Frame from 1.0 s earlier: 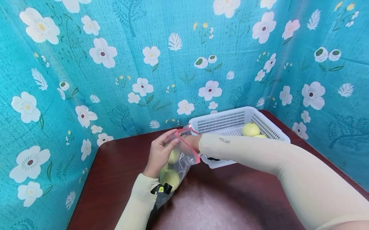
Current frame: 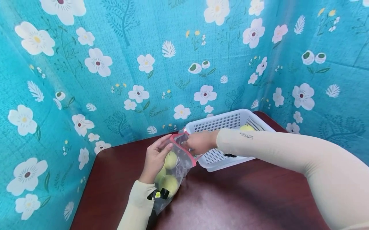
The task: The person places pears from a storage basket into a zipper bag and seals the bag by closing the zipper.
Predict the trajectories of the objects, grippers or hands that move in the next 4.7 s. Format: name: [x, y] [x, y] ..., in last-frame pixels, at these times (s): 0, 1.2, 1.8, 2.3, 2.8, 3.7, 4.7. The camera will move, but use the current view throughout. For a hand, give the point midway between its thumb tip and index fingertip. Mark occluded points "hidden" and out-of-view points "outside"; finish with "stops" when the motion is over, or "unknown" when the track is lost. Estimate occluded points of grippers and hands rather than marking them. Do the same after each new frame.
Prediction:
yellow-green pear: [252, 142] [252, 142] [252, 142] [252, 142] [252, 142] [249, 143] [241, 145]
right hand: [189, 154] [225, 135] [238, 133] [250, 133] [252, 138] [250, 144] [243, 152]

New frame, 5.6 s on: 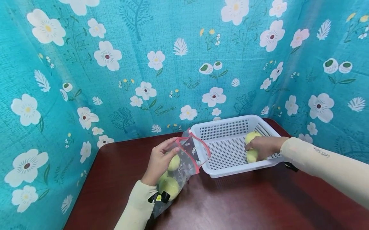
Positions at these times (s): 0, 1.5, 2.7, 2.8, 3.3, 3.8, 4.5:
yellow-green pear: [254, 155] [256, 149] [243, 138] [241, 136] [232, 131] [223, 131] [209, 136]
right hand: [253, 158] [255, 150] [244, 140] [243, 139] [234, 134] [225, 134] [211, 140]

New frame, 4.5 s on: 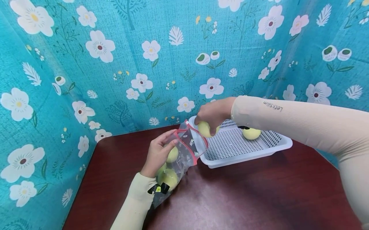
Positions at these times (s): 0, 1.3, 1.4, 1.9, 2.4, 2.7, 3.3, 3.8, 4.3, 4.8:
yellow-green pear: [206, 128] [195, 143] [194, 143] [190, 146] [185, 155] [184, 157] [183, 159] [178, 163] stops
right hand: [209, 132] [197, 146] [196, 147] [190, 147] [191, 156] [191, 158] [192, 158] [194, 156] [202, 149] [209, 144]

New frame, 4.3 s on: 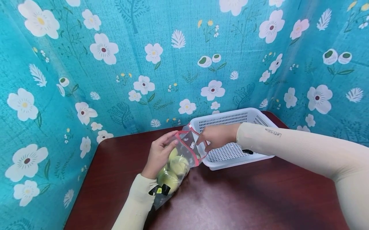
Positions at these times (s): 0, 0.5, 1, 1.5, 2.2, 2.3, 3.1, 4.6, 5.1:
right hand: [204, 151] [210, 146] [218, 139] [226, 133] [237, 129] [238, 129] [246, 128] [248, 132] [250, 133]

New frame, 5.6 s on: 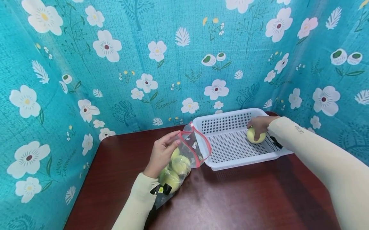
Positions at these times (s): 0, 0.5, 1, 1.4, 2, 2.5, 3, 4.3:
yellow-green pear: [256, 135] [257, 135] [259, 132] [258, 131] [258, 129] [256, 126] [252, 123] [234, 122]
right hand: [253, 135] [255, 135] [256, 133] [256, 132] [255, 131] [253, 128] [250, 126] [234, 126]

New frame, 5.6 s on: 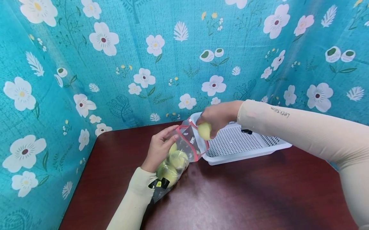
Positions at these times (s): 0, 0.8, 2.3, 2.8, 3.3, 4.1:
yellow-green pear: [206, 131] [198, 140] [186, 145] stops
right hand: [209, 134] [199, 142] [191, 146] stops

